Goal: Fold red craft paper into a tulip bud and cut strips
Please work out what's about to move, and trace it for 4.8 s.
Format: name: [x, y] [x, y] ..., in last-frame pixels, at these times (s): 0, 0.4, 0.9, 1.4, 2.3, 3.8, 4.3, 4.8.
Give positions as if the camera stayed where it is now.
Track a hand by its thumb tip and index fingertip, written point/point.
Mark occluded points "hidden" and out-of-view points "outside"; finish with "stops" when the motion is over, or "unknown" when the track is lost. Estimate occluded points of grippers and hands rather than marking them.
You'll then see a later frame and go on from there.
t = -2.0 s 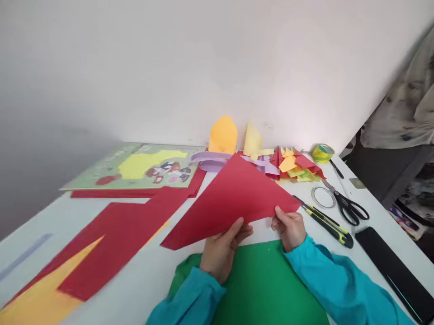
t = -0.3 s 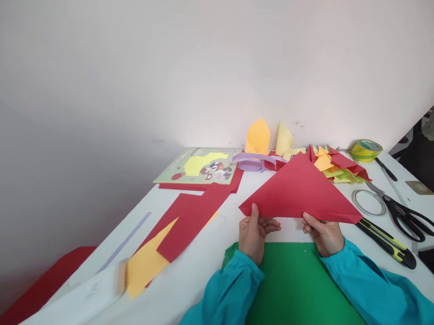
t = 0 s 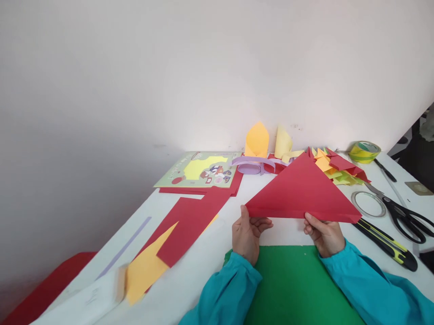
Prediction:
red folded paper triangle: [304, 191] [300, 194] [301, 194] [303, 193] [295, 194] [298, 193] [288, 197] [289, 196]
left hand: [248, 205]/[263, 213] [258, 206]/[262, 212] [253, 206]/[258, 212] [247, 204]/[256, 211] [262, 209]/[267, 219] [251, 205]/[251, 210] [285, 224]/[282, 226] [271, 214]/[279, 225]
right hand: [305, 214]/[307, 217] [305, 215]/[306, 216] [306, 214]/[306, 218] [305, 214]/[307, 218] [304, 216]/[304, 222] [304, 216]/[306, 221] [301, 220]/[303, 229] [300, 220]/[301, 231]

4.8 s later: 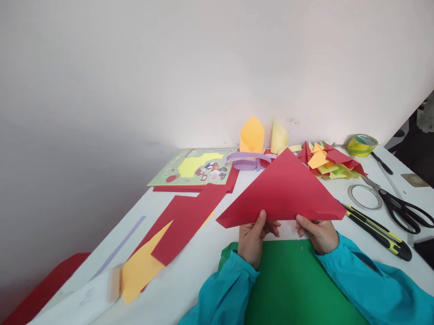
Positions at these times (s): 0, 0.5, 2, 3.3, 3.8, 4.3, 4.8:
red folded paper triangle: [285, 191] [278, 197] [282, 196] [266, 203] [261, 201] stops
left hand: [266, 210]/[274, 221] [281, 222]/[282, 227] [281, 223]/[284, 234] [286, 225]/[288, 242] [282, 224]/[282, 239] [278, 222]/[278, 232] [280, 223]/[280, 234]
right hand: [296, 216]/[297, 226] [296, 217]/[297, 228] [293, 221]/[297, 232] [305, 207]/[291, 221] [299, 213]/[297, 231] [297, 215]/[299, 225] [310, 200]/[302, 218]

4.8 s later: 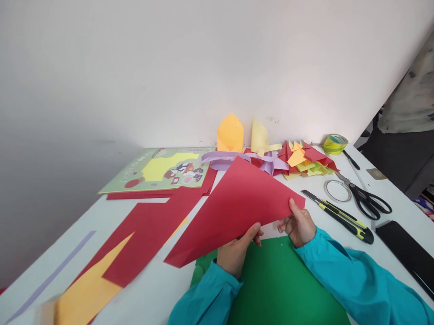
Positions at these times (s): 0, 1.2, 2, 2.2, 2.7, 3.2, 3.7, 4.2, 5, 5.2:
red folded paper triangle: [237, 202] [232, 201] [236, 202] [232, 199] [243, 204] [252, 197] [260, 193] [263, 193] [266, 191] [266, 191]
left hand: [259, 223]/[259, 235] [255, 221]/[254, 230] [256, 222]/[255, 231] [254, 220]/[254, 230] [266, 226]/[265, 247] [256, 219]/[260, 229] [246, 213]/[246, 222] [228, 206]/[233, 220] [209, 205]/[219, 216] [199, 204]/[214, 216]
right hand: [289, 198]/[281, 216] [296, 194]/[284, 209] [299, 194]/[284, 208] [287, 203]/[281, 218] [269, 225]/[271, 235] [273, 217]/[276, 231] [275, 215]/[277, 225] [277, 213]/[280, 225] [280, 210]/[283, 221] [281, 209]/[283, 219]

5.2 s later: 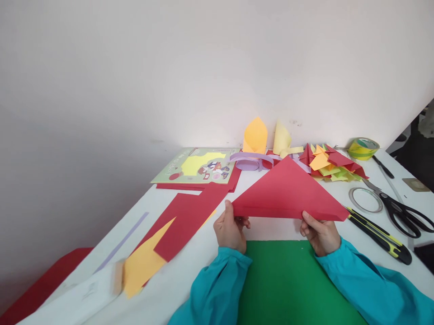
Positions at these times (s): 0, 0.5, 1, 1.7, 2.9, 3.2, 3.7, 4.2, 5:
red folded paper triangle: [289, 192] [275, 198] [283, 202] [265, 197] [271, 199] [276, 203] [279, 202] [287, 196] [296, 193]
left hand: [229, 199]/[240, 211] [280, 224]/[282, 235] [286, 229]/[288, 246] [272, 220]/[270, 231] [275, 221]/[274, 233] [288, 230]/[285, 248] [283, 223]/[285, 235] [271, 214]/[267, 218] [231, 198]/[238, 209]
right hand: [303, 212]/[304, 222] [297, 220]/[300, 234] [293, 222]/[298, 239] [302, 210]/[305, 219] [299, 219]/[301, 229] [292, 226]/[296, 238] [290, 226]/[295, 242] [295, 220]/[299, 231] [302, 213]/[307, 223]

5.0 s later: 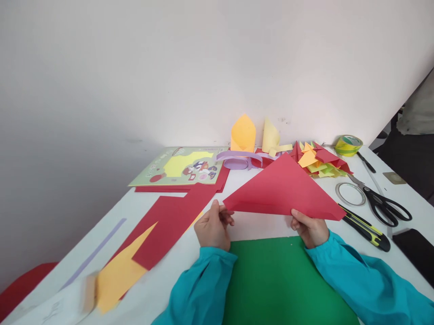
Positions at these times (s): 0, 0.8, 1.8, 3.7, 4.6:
red folded paper triangle: [285, 190] [274, 202] [271, 201] [266, 198] [272, 196]
left hand: [219, 199]/[226, 209] [278, 226]/[280, 245] [270, 222]/[271, 242] [271, 222]/[268, 244] [267, 216]/[266, 229]
right hand: [291, 210]/[296, 219] [281, 223]/[283, 237] [287, 213]/[284, 227] [282, 220]/[280, 234] [283, 218]/[282, 237]

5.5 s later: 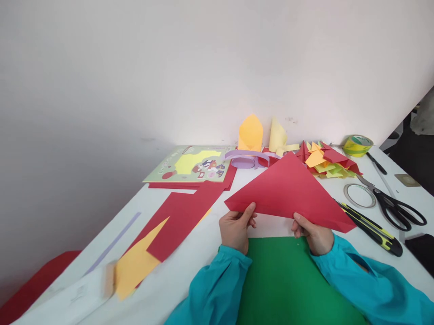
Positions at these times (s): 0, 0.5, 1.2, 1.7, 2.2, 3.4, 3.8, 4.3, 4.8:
red folded paper triangle: [290, 191] [293, 191] [292, 189] [275, 201] [271, 203] [258, 197] stops
left hand: [256, 203]/[253, 212] [240, 197]/[244, 208] [235, 198]/[245, 209] [281, 226]/[280, 246] [282, 234]/[282, 241] [273, 217]/[273, 235] stops
right hand: [295, 211]/[293, 228] [297, 210]/[295, 227] [297, 209]/[295, 225] [287, 224]/[285, 236] [286, 223]/[284, 236] [299, 204]/[297, 218] [310, 196]/[300, 221] [319, 195]/[302, 213] [296, 211]/[295, 224]

